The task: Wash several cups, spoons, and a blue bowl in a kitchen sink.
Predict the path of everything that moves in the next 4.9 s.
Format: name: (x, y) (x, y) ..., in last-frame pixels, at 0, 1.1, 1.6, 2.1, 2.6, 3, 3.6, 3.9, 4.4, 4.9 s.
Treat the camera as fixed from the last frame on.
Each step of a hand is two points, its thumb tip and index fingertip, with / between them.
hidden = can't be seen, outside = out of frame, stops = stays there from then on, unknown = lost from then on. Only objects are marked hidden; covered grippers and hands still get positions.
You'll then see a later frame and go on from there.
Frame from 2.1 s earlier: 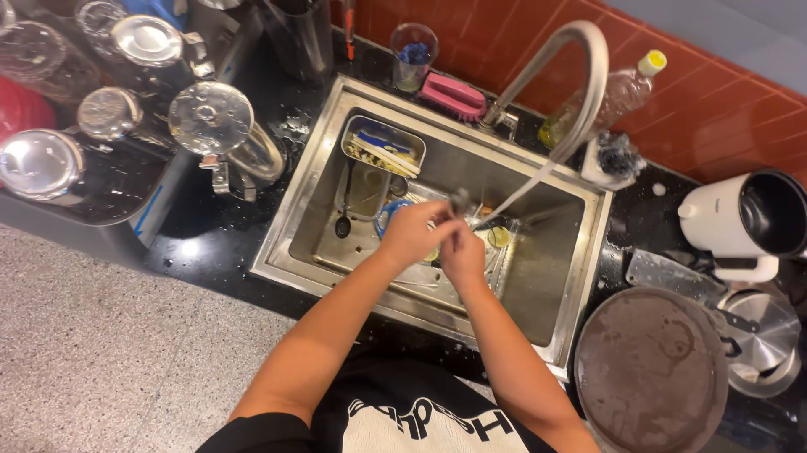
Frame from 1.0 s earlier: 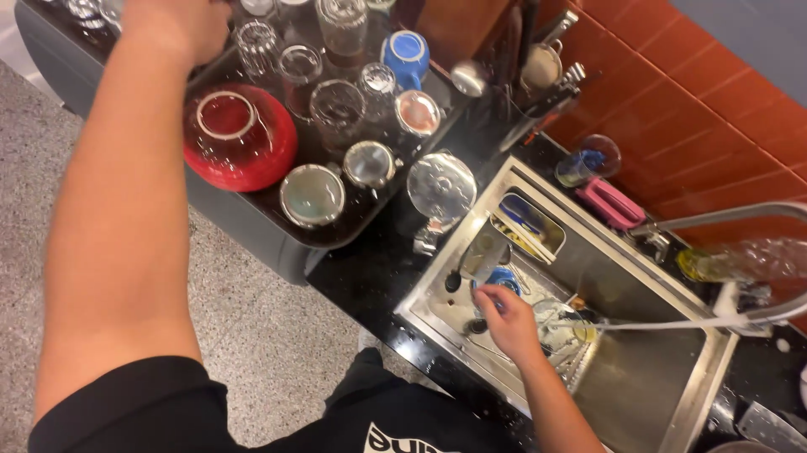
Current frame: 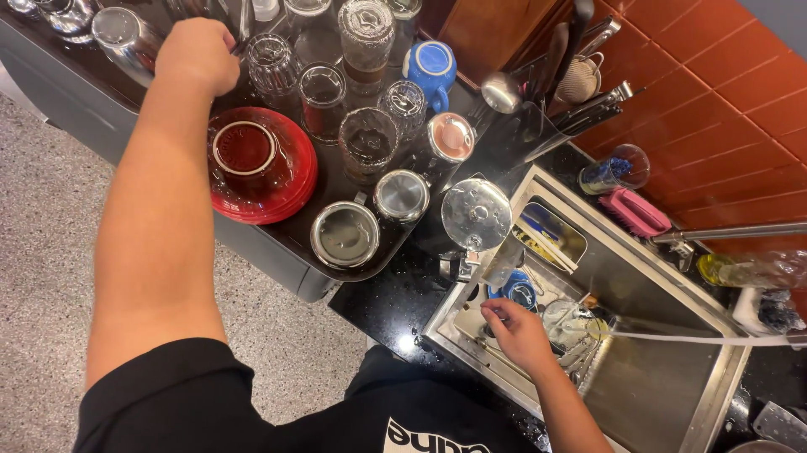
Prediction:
clear round lid with white knob: (566, 325) (566, 325) (566, 325) (566, 325) (581, 356) (611, 371) (608, 372) (611, 373) (614, 381) (657, 372)
left hand: (237, 66)/(229, 50) (515, 380)/(503, 360) (510, 356)/(496, 351) (515, 357)/(507, 350) (593, 342)/(589, 341) (621, 364)/(602, 350) (628, 347)/(625, 331) (639, 344)/(628, 344) (618, 354)/(607, 354) (691, 404)/(689, 371)
right hand: (486, 312)/(485, 305) (552, 387)/(555, 387) (567, 359)/(563, 358) (566, 359)/(563, 355) (591, 391)/(585, 388) (636, 415)/(633, 411) (637, 422)/(635, 416) (644, 432)/(662, 412) (682, 424)/(693, 415) (705, 412)/(691, 393)

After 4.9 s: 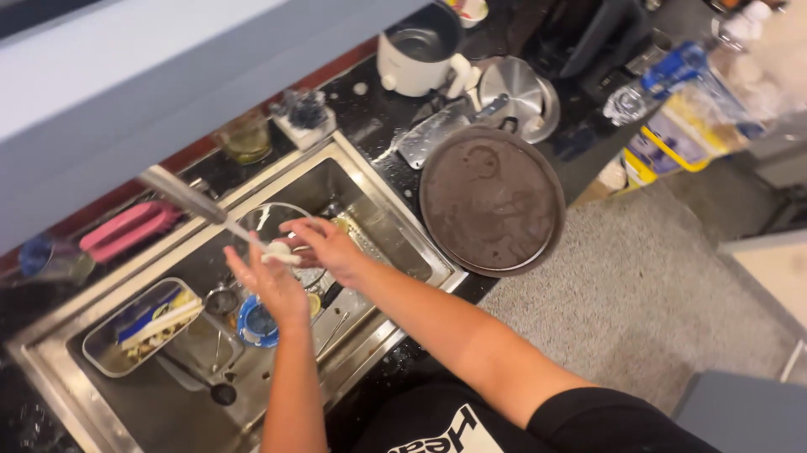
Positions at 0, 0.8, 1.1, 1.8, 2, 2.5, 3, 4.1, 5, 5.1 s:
clear round lid with white knob: (277, 239) (270, 250) (262, 249) (291, 281) (257, 279) (288, 263) (286, 277) (264, 305) outside outside
left hand: (267, 262)/(242, 243) (224, 257)/(246, 266) (225, 269)/(221, 280) (287, 299)/(237, 292) (266, 298)/(218, 291) (254, 273)/(241, 268) (274, 306)/(257, 279) (224, 340)/(238, 336) unknown
right hand: (296, 228)/(284, 228) (288, 240)/(284, 237) (283, 242)/(275, 235) (274, 248)/(275, 263) (273, 247)/(267, 262) (291, 285)/(268, 265) (315, 274)/(293, 259) (266, 321)/(257, 314) (304, 329)/(302, 325) (303, 330)/(301, 327)

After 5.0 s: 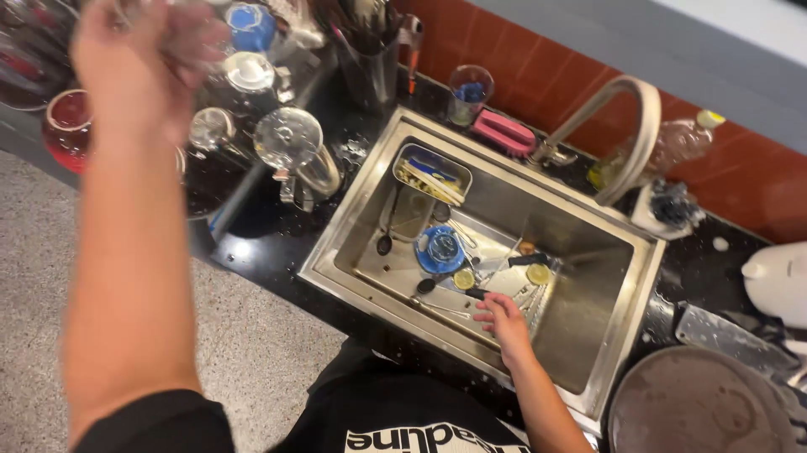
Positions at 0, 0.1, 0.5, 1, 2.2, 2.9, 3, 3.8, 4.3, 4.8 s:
clear round lid with white knob: (170, 31) outside outside outside hidden hidden hidden hidden hidden hidden
blue cup with white clouds: (443, 248) (443, 248) (443, 248) (443, 248) (443, 248) (461, 247) (460, 245) (496, 266) (454, 258) (458, 269)
right hand: (491, 302)/(487, 297) (488, 300)/(484, 296) (490, 298)/(488, 296) (483, 296)/(483, 295) (449, 290)/(458, 284) (456, 261)/(454, 268) (459, 254)/(456, 263) (514, 272)/(508, 281) (638, 228)/(645, 226) (661, 226)/(669, 197)

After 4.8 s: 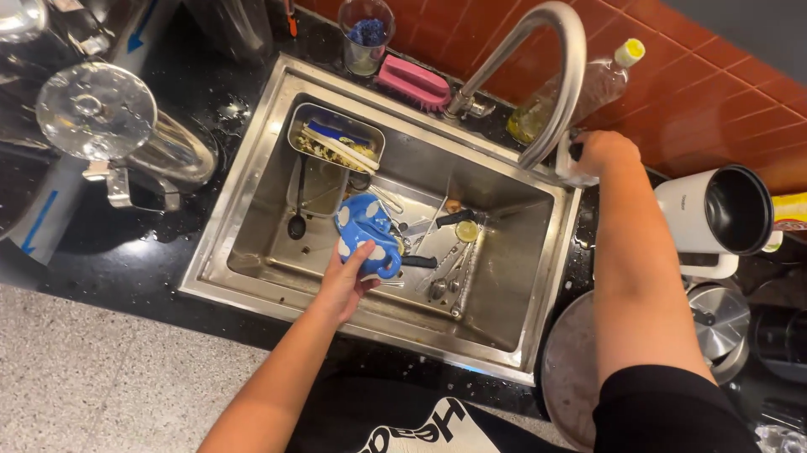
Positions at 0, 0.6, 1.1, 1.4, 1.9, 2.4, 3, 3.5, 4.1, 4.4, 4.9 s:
blue cup with white clouds: (369, 248) (379, 252) (405, 242) (416, 220) (423, 221) (413, 209) (418, 234) (428, 229) (417, 245) (410, 249) (390, 219)
dark mesh scrubber: (580, 151) (608, 143) (591, 155) (454, 201) (455, 204) (427, 221) (444, 220) (460, 246) (462, 228) (419, 255) (404, 220)
left hand: (369, 245)/(363, 232) (385, 246)/(373, 234) (383, 223)/(395, 219) (423, 208)/(405, 193) (406, 201)/(406, 201) (392, 185)/(421, 197) (419, 210)/(435, 213) (419, 213)/(438, 218) (407, 219)/(430, 232) (404, 219)/(423, 237) (380, 198)/(406, 208)
right hand: (570, 172)/(576, 140) (594, 143)/(596, 141) (581, 146)/(579, 145) (457, 219)/(453, 199) (450, 210)/(459, 190) (418, 245)/(423, 221) (436, 236)/(440, 213) (444, 257)/(468, 236) (453, 229)/(476, 224) (421, 266)/(411, 250) (406, 254)/(393, 224)

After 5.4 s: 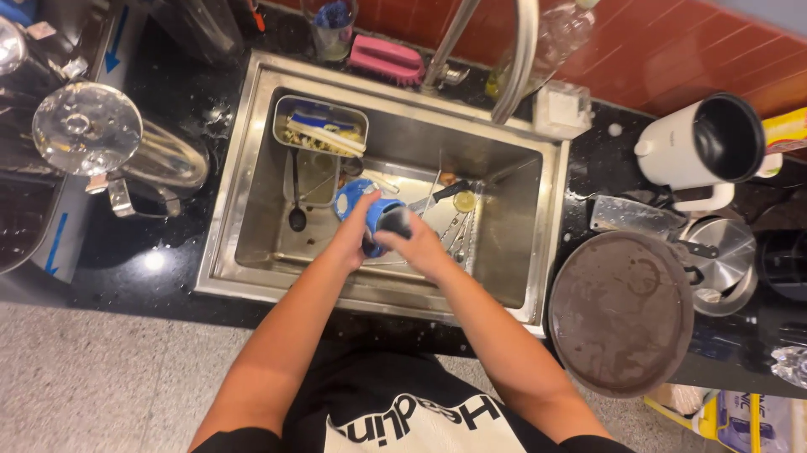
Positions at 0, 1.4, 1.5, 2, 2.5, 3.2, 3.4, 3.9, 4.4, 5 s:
blue cup with white clouds: (387, 223) hidden hidden (323, 259) stops
blue saucer with white clouds: (357, 200) (361, 209) (361, 208) (379, 220) (398, 223) (406, 236) (402, 211) (394, 221) (382, 240) (367, 240)
dark mesh scrubber: (395, 223) (381, 242) (382, 240) (408, 243) (440, 264) (423, 198) (390, 228) (420, 200) (390, 211) (375, 200)
left hand: (372, 192)/(387, 208) (268, 229)/(279, 230) (277, 231)/(287, 232) (316, 231)/(317, 235) (382, 216)/(401, 216) (371, 207)/(408, 207) (368, 201)/(404, 205) (380, 207)/(385, 203) (384, 215)/(398, 220) (361, 216)/(388, 214)
right hand: (382, 236)/(386, 222) (376, 223)/(379, 232) (376, 222)/(377, 230) (404, 221)/(402, 224) (441, 233)/(438, 235) (405, 229)/(406, 192) (394, 250)/(389, 213) (412, 228)/(415, 195) (402, 215)/(390, 208) (373, 224)/(374, 197)

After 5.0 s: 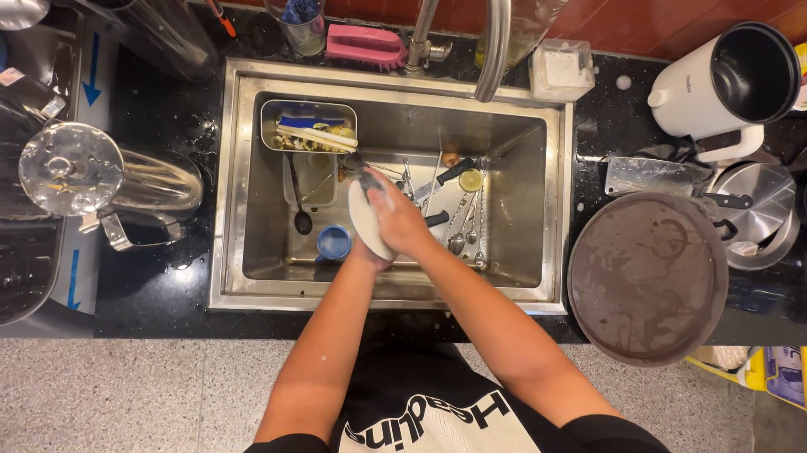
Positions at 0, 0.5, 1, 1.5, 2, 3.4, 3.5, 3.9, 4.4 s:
blue saucer with white clouds: (369, 219) (377, 210) (374, 200) (367, 209) stops
dark mesh scrubber: (367, 179) (409, 224) (396, 210) (399, 204) (428, 233) (466, 189) (474, 190) (459, 193) (458, 200)
black-handled knife: (430, 221) hidden hidden hidden hidden (444, 212) (451, 215) (436, 216) (440, 216)
left hand: (360, 197)/(386, 191) (334, 196)/(326, 205) (265, 219)/(272, 219) (271, 225)/(275, 225) (290, 221)/(291, 230) (449, 202)/(454, 223) (451, 211)/(455, 232) (438, 218)/(435, 238) (441, 223)/(436, 238)
right hand: (367, 202)/(366, 176) (390, 206)/(393, 198) (380, 199)/(384, 193) (396, 201)/(396, 199) (413, 231)/(423, 230) (474, 199)/(477, 173) (471, 197)/(475, 171) (458, 196)/(452, 186) (454, 199)/(459, 186)

